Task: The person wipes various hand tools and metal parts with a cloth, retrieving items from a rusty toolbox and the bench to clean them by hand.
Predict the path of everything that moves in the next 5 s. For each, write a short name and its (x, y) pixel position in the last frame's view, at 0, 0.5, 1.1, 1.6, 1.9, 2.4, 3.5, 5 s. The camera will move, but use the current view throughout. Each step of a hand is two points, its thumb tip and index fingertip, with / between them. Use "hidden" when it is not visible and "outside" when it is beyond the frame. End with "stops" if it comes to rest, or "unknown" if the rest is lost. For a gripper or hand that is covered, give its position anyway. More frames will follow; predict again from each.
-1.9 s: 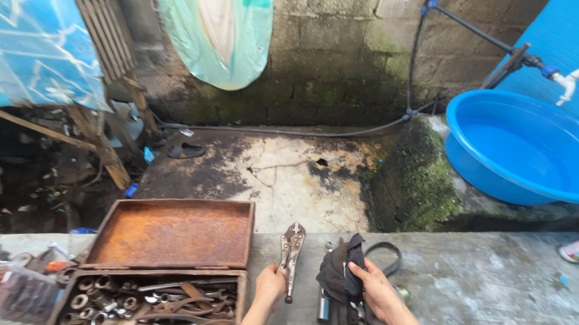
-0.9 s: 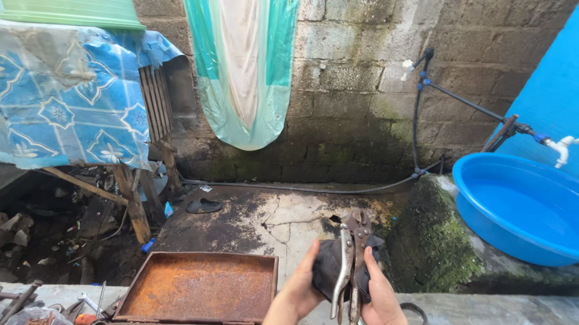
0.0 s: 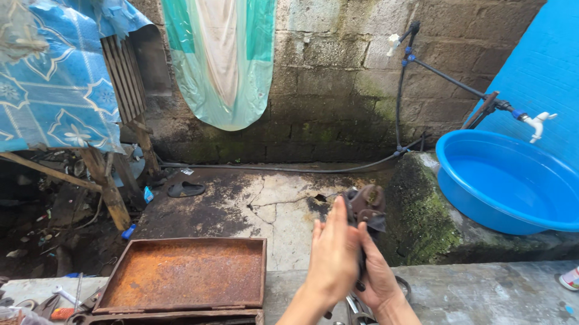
dark cleaning cloth: (364, 226) (364, 226) (358, 257) (381, 234) (376, 227) (412, 226) (400, 230) (277, 292)
rusty locking pliers: (364, 221) (356, 226) (371, 253) (390, 244) (372, 249) (378, 255) (384, 262) (220, 266)
left hand: (356, 232)/(334, 201) (364, 229)/(338, 198) (350, 230)/(332, 212) (377, 274)/(339, 241) (346, 290)/(336, 246) (369, 293)/(362, 294) (374, 295)/(359, 306) (229, 258)/(240, 258)
right hand: (361, 226)/(337, 222) (372, 222)/(338, 217) (399, 227)/(357, 224) (437, 225)/(389, 216) (442, 222)/(390, 202) (469, 219)/(423, 206) (436, 214)/(409, 210) (278, 273)/(281, 283)

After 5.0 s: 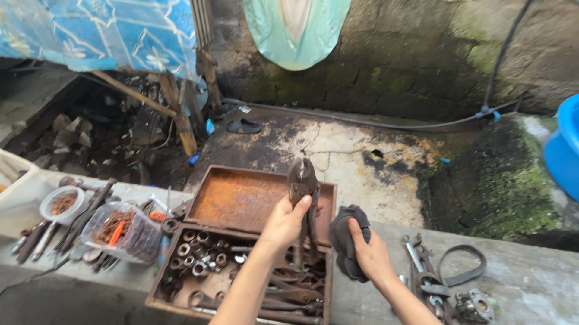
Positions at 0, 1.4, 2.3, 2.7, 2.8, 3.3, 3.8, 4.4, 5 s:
dark cleaning cloth: (348, 239) (327, 255) (342, 268) (397, 283) (412, 284) (455, 293) (464, 296) (472, 264) (507, 218)
rusty locking pliers: (303, 203) (282, 307) stops
chrome deep socket: hidden (398, 291) (398, 291) (401, 291) (402, 292) (405, 293) (396, 286) (446, 240) (535, 221)
left hand: (309, 198)/(318, 200) (312, 305)/(307, 292) (325, 288)/(321, 277) (371, 287)/(364, 277) (382, 287)/(374, 279) (406, 289)/(394, 285) (401, 299)/(383, 300) (444, 253)/(428, 256) (468, 180)/(480, 191)
right hand: (353, 221)/(351, 232) (332, 276)/(333, 252) (338, 277)/(341, 257) (397, 278)/(392, 271) (413, 280)/(407, 273) (460, 285)/(450, 279) (472, 283)/(458, 280) (495, 239)/(461, 241) (564, 191)/(515, 197)

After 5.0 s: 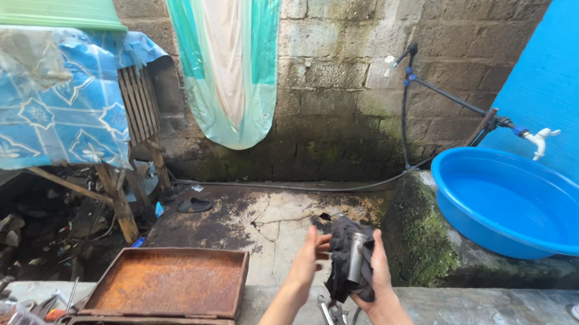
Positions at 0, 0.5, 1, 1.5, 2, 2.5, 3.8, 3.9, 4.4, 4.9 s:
dark cleaning cloth: (344, 257) (352, 243) (358, 245) (370, 237) (341, 234) (305, 307) outside outside outside outside
chrome deep socket: (356, 257) (348, 243) (356, 244) (364, 251) (332, 261) (292, 274) outside outside outside outside
left hand: (311, 230)/(330, 237) (336, 226)/(338, 233) (342, 230)/(340, 223) (372, 263)/(352, 243) (333, 279)/(328, 251) (299, 285)/(288, 267) outside outside outside outside
right hand: (377, 231)/(347, 239) (368, 225)/(341, 233) (371, 228)/(343, 236) (395, 235)/(362, 235) (366, 230)/(349, 230) (310, 258)/(292, 266) (182, 296)/(176, 306) (169, 299)/(161, 309) (154, 307)/(150, 317) (163, 307)/(160, 317)

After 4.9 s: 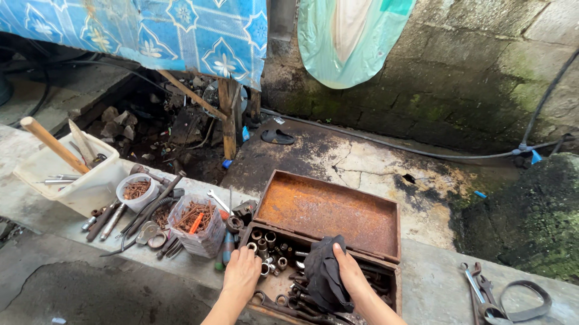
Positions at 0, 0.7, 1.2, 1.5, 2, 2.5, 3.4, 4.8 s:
dark cleaning cloth: (326, 273) (370, 275) (462, 301) (512, 316) outside outside (522, 305) (529, 190)
chrome deep socket: (262, 270) (254, 279) stops
long rusty offset box wrench: hidden (469, 310) (469, 310) (469, 310) (469, 310) (478, 315) (441, 255) (520, 201)
left hand: (251, 271)/(253, 265) (323, 270)/(317, 258) (444, 301)/(437, 295) (481, 304)/(474, 300) (490, 312)/(483, 309) (489, 321)/(472, 312) (442, 271)/(434, 269) (501, 226)/(491, 231)
right hand: (337, 244)/(323, 252) (391, 251)/(369, 256) (489, 281)/(461, 280) (545, 298)/(512, 295) outside/(556, 309) outside (552, 289)/(520, 287) outside/(539, 174)

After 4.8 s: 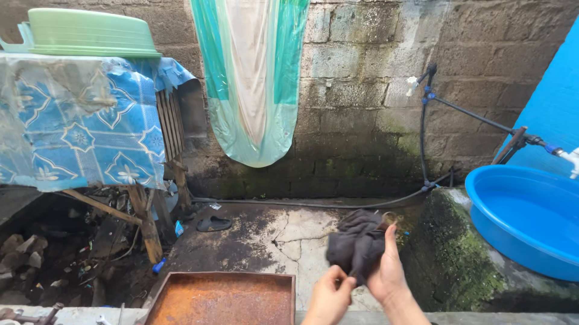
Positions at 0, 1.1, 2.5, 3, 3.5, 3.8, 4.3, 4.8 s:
dark cleaning cloth: (357, 244) (347, 253) (353, 301) (319, 316) outside outside outside outside
long rusty offset box wrench: (360, 253) (348, 255) (289, 277) (259, 309) outside outside outside outside
left hand: (353, 279)/(347, 285) (343, 288)/(342, 285) (247, 240)/(252, 243) (211, 290)/(213, 290) outside outside outside outside
right hand: (394, 229)/(363, 227) (355, 252)/(351, 247) (359, 292)/(350, 286) (318, 301)/(314, 302) outside outside outside outside

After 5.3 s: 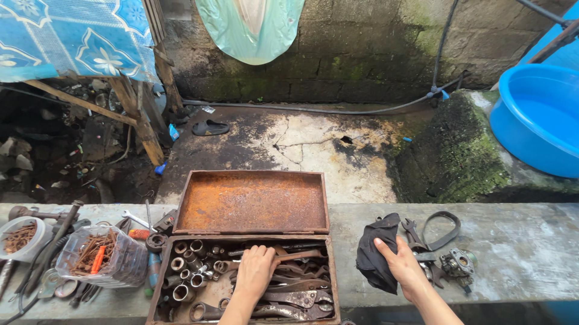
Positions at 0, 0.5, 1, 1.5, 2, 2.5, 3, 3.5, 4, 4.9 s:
dark cleaning cloth: (376, 253) (375, 252) (406, 244) (464, 239) (471, 257) (468, 245) (452, 257) (426, 229) (450, 194) (433, 175)
silver combination wrench: (399, 240) (399, 240) (399, 240) (399, 240) (399, 240) (392, 240) (375, 236) (396, 202) (436, 141) (441, 119)
left hand: (277, 261)/(272, 254) (273, 261)/(281, 260) (288, 254)/(290, 250) (386, 239)/(384, 233) (411, 253)/(412, 249) (404, 253)/(404, 250) (382, 239)/(379, 236) (400, 204)/(399, 199) (444, 147)/(444, 144) (500, 124)/(493, 115)
right hand: (377, 240)/(378, 236) (375, 239)/(373, 236) (408, 230)/(405, 230) (467, 227)/(460, 226) (474, 248)/(469, 245) (471, 237)/(464, 234) (453, 243)/(445, 241) (432, 220)/(421, 213) (480, 182)/(448, 175) (457, 161)/(440, 162)

